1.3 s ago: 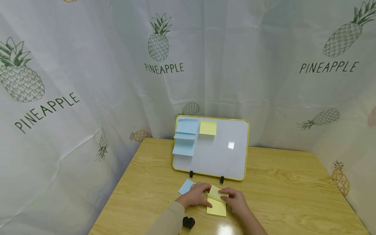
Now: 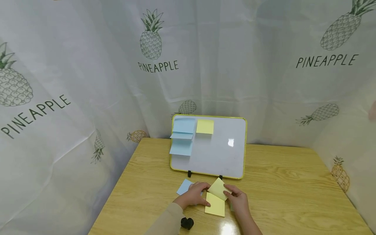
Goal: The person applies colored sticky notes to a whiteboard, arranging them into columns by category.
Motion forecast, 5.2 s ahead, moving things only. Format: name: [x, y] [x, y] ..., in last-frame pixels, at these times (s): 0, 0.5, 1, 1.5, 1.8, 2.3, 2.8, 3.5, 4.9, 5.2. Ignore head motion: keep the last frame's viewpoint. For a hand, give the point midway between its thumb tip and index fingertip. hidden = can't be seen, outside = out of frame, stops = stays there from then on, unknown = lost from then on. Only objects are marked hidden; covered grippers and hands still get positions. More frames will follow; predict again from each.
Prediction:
yellow square sticky note: [219, 189] [220, 187] [222, 186] [225, 185] [227, 185] [224, 181] [218, 174] [208, 162] [202, 144] [203, 144]
left hand: [213, 201] [213, 201] [214, 201] [214, 200] [214, 200] [216, 186] [215, 174] [204, 162] [198, 145] [198, 146]
right hand: [226, 191] [228, 190] [229, 189] [233, 189] [235, 188] [232, 185] [228, 177] [217, 162] [211, 144] [212, 144]

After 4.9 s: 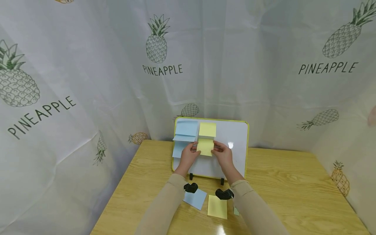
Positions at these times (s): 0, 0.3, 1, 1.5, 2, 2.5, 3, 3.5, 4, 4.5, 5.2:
left hand: [201, 148] [200, 148] [202, 145] [202, 147] [203, 146] [206, 146] [211, 146] [215, 147] [220, 154] [220, 175] [216, 200]
right hand: [214, 147] [214, 147] [214, 147] [214, 147] [218, 155] [222, 168] [227, 178] [230, 188] [231, 194] [230, 201] [223, 215]

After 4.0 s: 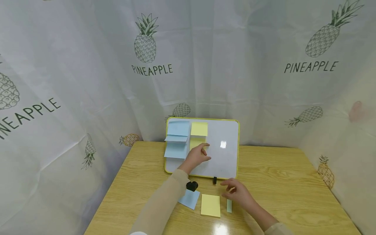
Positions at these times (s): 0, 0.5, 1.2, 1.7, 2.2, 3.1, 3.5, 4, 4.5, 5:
yellow square sticky note: hidden hidden [210, 205] [210, 205] [210, 205] [210, 203] [209, 202] [209, 198] [210, 196] [211, 194]
left hand: [212, 153] [212, 174] [208, 199] [209, 215] [209, 215] [208, 209] stops
right hand: [223, 192] [222, 198] [216, 213] [214, 219] [214, 217] [215, 211] [214, 207] [215, 201] [215, 198] [213, 197]

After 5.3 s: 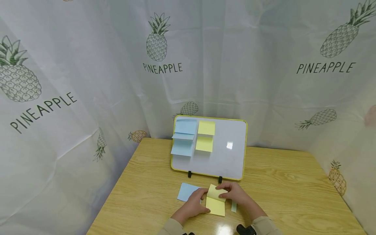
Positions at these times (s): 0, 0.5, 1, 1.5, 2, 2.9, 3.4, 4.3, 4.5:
yellow square sticky note: [216, 193] [218, 191] [218, 189] [219, 187] [221, 185] [221, 183] [216, 179] [206, 169] [204, 167]
left hand: [212, 204] [212, 203] [212, 203] [212, 203] [212, 202] [212, 192] [209, 180] [201, 172] [199, 170]
right hand: [219, 195] [220, 192] [222, 190] [224, 188] [226, 185] [228, 182] [221, 182] [215, 173] [214, 169]

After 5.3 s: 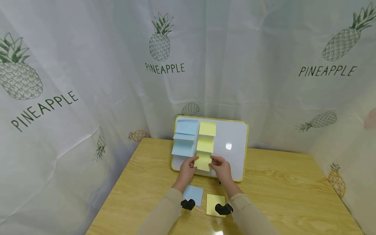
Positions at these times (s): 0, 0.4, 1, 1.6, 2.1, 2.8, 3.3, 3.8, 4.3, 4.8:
left hand: [199, 165] [198, 164] [197, 163] [199, 163] [200, 163] [207, 164] [211, 165] [216, 166] [225, 179] [235, 202]
right hand: [211, 162] [210, 162] [210, 162] [210, 162] [212, 164] [221, 175] [228, 187] [233, 199] [237, 205] [237, 207]

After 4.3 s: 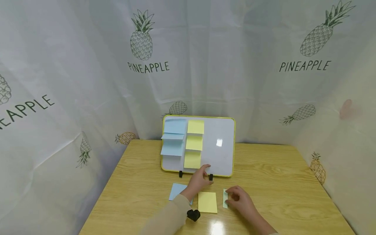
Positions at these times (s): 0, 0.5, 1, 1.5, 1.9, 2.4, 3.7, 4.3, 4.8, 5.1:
narrow green sticky note: [225, 198] [225, 198] [225, 198] [225, 197] [226, 194] [227, 190] [227, 183] [227, 177] [223, 164] [220, 155]
left hand: [214, 176] [225, 197] [225, 204] [226, 205] [226, 204] [227, 204] [227, 203] [227, 203] [227, 198] [221, 181]
right hand: [227, 200] [227, 202] [227, 204] [226, 202] [227, 198] [227, 193] [230, 179] [230, 173] [229, 162] [227, 155]

